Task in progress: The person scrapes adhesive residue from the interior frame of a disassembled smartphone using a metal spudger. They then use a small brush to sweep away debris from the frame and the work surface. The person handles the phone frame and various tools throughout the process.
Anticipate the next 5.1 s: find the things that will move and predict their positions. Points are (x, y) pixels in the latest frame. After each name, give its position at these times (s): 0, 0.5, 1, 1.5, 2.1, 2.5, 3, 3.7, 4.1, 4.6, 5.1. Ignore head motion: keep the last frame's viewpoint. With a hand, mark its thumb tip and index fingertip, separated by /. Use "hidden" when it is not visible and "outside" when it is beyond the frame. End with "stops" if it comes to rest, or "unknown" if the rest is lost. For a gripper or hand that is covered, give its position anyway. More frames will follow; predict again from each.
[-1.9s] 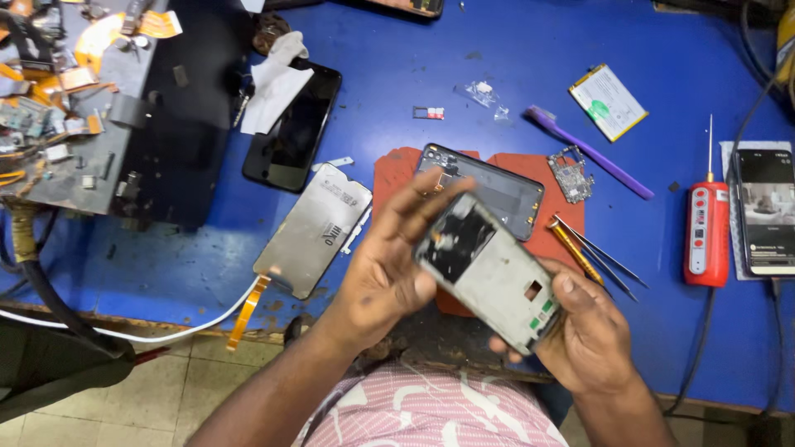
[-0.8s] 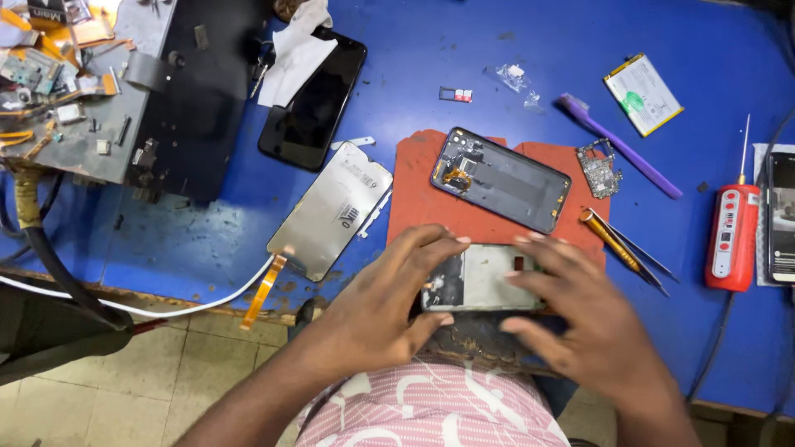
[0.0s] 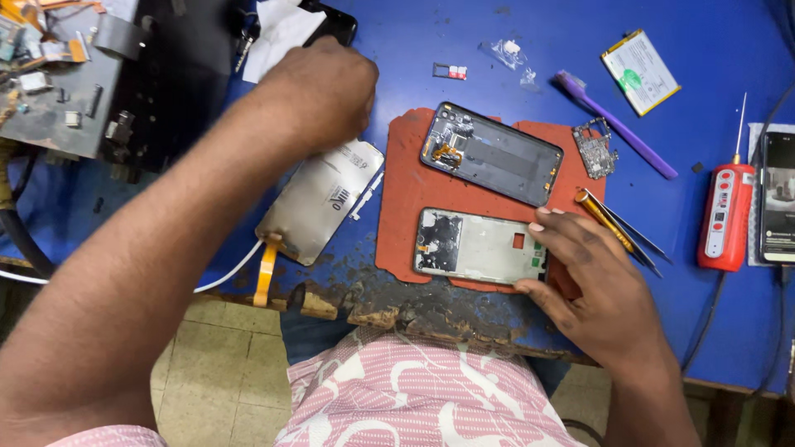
grey metal phone frame: (481, 248) (480, 248) (480, 248) (478, 246) (510, 238) (510, 234) (511, 235) (511, 234) (511, 235) (509, 235) (502, 239)
small metal scraper blade: hidden hidden hidden (518, 233) (452, 244) (451, 245) (453, 248) (452, 257) (450, 257) (449, 258) (475, 222)
left hand: (358, 100)/(350, 97) (427, 69)/(428, 55) (452, 245)/(450, 206) (430, 283)/(439, 200) (445, 276)/(452, 182) (445, 273)/(449, 176) (446, 273)/(450, 176) (448, 273)/(451, 176) (448, 271)/(451, 179) (446, 271)/(450, 177) (447, 278)/(453, 182)
right hand: (516, 285)/(534, 230) (536, 255)/(558, 237) (521, 248)/(538, 205) (515, 247)/(528, 219) (469, 258)/(467, 240) (468, 256)/(466, 239) (464, 259)/(468, 242) (463, 263)/(467, 251) (460, 267)/(464, 253) (461, 268)/(463, 255) (491, 233)/(491, 219)

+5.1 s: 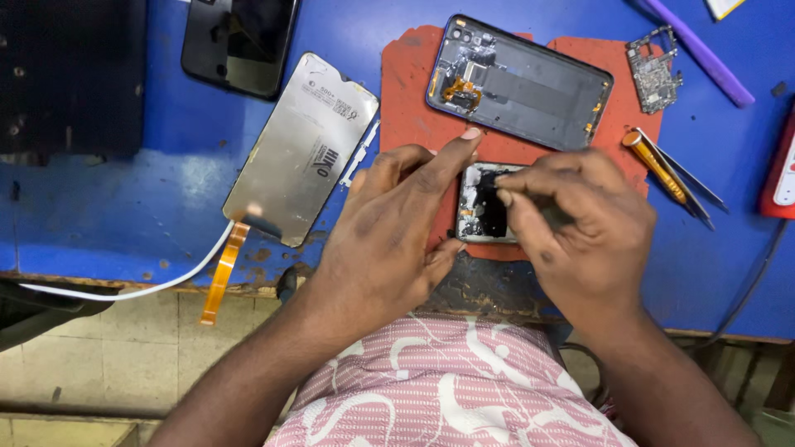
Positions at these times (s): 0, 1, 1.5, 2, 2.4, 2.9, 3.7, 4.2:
grey metal phone frame: (528, 205) (544, 201) (544, 200) (540, 202) (539, 200) (540, 200) (521, 203) (521, 185)
small metal scraper blade: (494, 185) (478, 173) (476, 181) (472, 185) (471, 189) (471, 197) (496, 180) (549, 186)
left hand: (457, 251)/(467, 135) (463, 249)/(463, 130) (463, 249)/(462, 131) (461, 249)/(462, 133) (461, 248)/(460, 129) (459, 246)/(461, 131) (461, 248)/(468, 133) (478, 278)/(463, 197)
right hand: (512, 194)/(512, 178) (491, 181)/(493, 166) (491, 189)/(488, 174) (486, 192)/(486, 176) (485, 196)/(487, 181) (485, 203)/(486, 189) (513, 189)/(513, 172) (561, 188)/(567, 177)

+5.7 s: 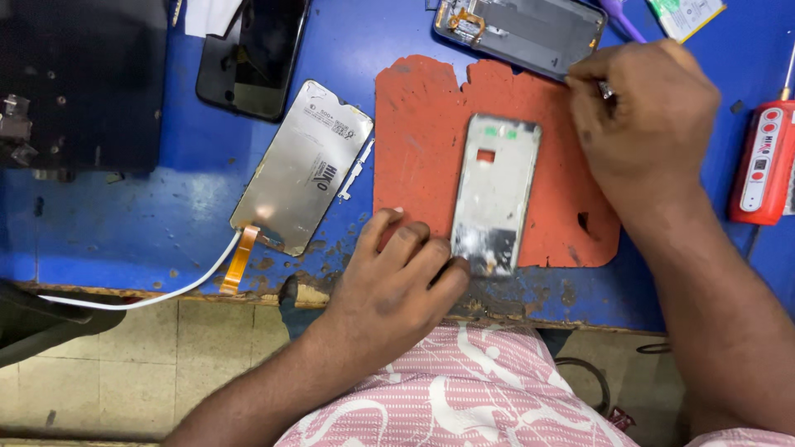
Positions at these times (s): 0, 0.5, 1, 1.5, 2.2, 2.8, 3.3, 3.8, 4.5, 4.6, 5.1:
small metal scraper blade: (568, 81) (498, 131) (489, 115) (486, 122) (483, 138) (480, 151) (481, 158) (478, 159) (478, 162) (477, 163) (474, 174)
left hand: (445, 281)/(453, 266) (476, 283)/(471, 222) (471, 274)/(469, 208) (470, 274)/(469, 210) (470, 275)/(471, 211) (470, 275)/(470, 210) (468, 274)/(469, 210) (470, 274)/(468, 209) (468, 273)/(470, 208) (469, 272)/(470, 201) (471, 265)/(461, 171)
right hand: (593, 89)/(588, 86) (520, 140)/(515, 126) (500, 116)/(504, 118) (498, 129)/(500, 125) (495, 142)/(499, 136) (491, 153)/(497, 148) (493, 155)/(495, 155) (488, 160)/(492, 154) (489, 168)/(493, 157) (487, 168)/(491, 157) (483, 179)/(487, 167)

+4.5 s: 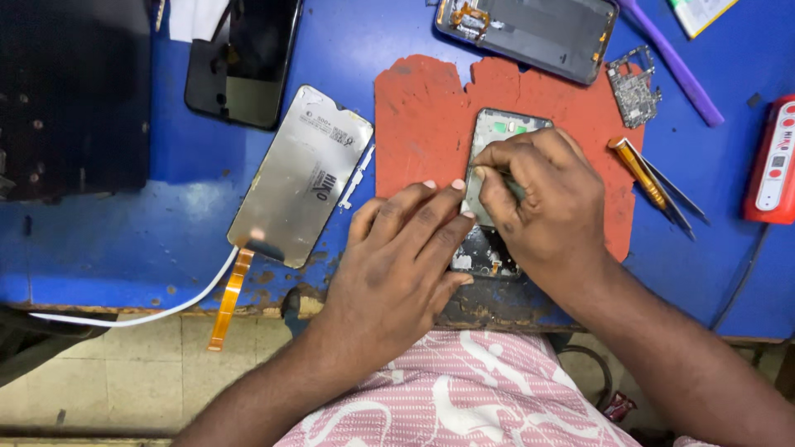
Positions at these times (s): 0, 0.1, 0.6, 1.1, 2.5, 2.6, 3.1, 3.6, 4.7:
grey metal phone frame: (501, 195) (500, 195) (499, 190) (498, 190) (492, 187) (493, 185) (492, 187) (494, 184) (474, 198)
small metal scraper blade: (473, 168) (471, 169) (469, 180) (463, 197) (450, 241) (449, 250) (447, 258) (446, 259) (501, 243)
left hand: (464, 283)/(465, 217) (465, 282)/(465, 209) (467, 275)/(454, 181) (467, 277)/(451, 177) (452, 276)/(446, 178) (454, 277)/(445, 179) (452, 277)/(442, 179) (449, 276)/(443, 179) (482, 304)/(444, 193)
right hand: (484, 173)/(488, 162) (483, 173)/(487, 163) (478, 185)/(483, 172) (476, 203)/(479, 190) (465, 245)/(467, 232) (461, 252)/(465, 239) (458, 262)/(460, 248) (457, 261)/(460, 249) (527, 253)/(529, 239)

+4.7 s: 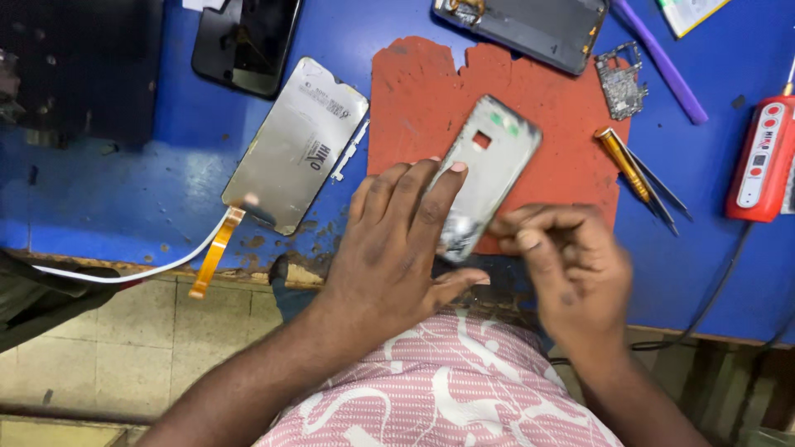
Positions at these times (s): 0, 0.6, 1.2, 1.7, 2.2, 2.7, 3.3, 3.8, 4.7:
grey metal phone frame: (481, 178) (482, 184) (533, 172) (511, 204) (516, 187) (517, 180) stops
small metal scraper blade: (503, 226) (567, 217) (612, 168) (530, 147) (474, 159) (473, 161) (471, 159) stops
left hand: (483, 281)/(454, 169) (451, 248)/(433, 163) (489, 259)/(448, 170) (451, 250)/(463, 134) (453, 231)/(448, 116) (459, 225)/(449, 117) stops
right hand: (528, 235)/(529, 223) (577, 227)/(589, 214) (585, 166)/(575, 153) (551, 154)/(541, 134) (485, 169)/(488, 151) (485, 169)/(487, 157) (483, 164)/(484, 157) (483, 165)/(482, 158) (476, 173)/(478, 158)

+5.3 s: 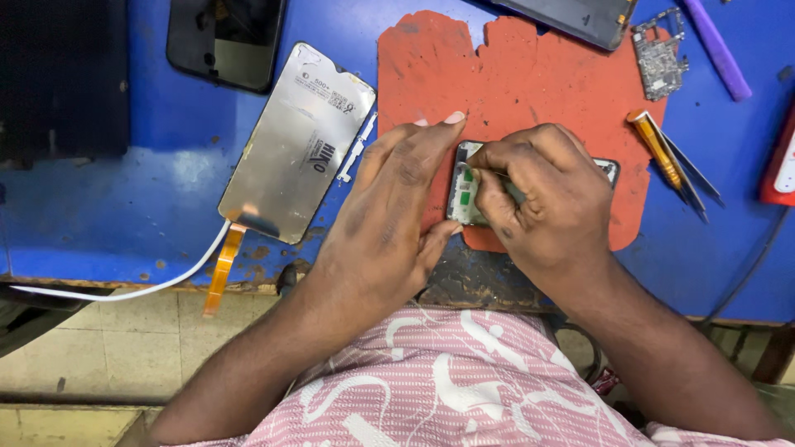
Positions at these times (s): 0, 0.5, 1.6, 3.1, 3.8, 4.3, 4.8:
small metal scraper blade: (467, 165) (501, 236) (549, 222) (541, 235) (512, 223) (493, 215) (518, 175)
metal tweezers: (687, 164) (687, 164) (532, 178) (529, 225) (725, 130) (720, 170) (720, 170)
left hand: (461, 229)/(457, 119) (493, 239)/(498, 229) (528, 228)/(534, 220) (504, 246)/(521, 250) (483, 213)/(475, 221) (480, 225)/(474, 219) (456, 244)/(454, 119)
right hand: (479, 172)/(483, 160) (508, 251)/(517, 241) (588, 233)/(537, 194) (536, 243)/(535, 243) (718, 150)/(743, 139) (499, 224)/(505, 207) (533, 173)/(538, 164)

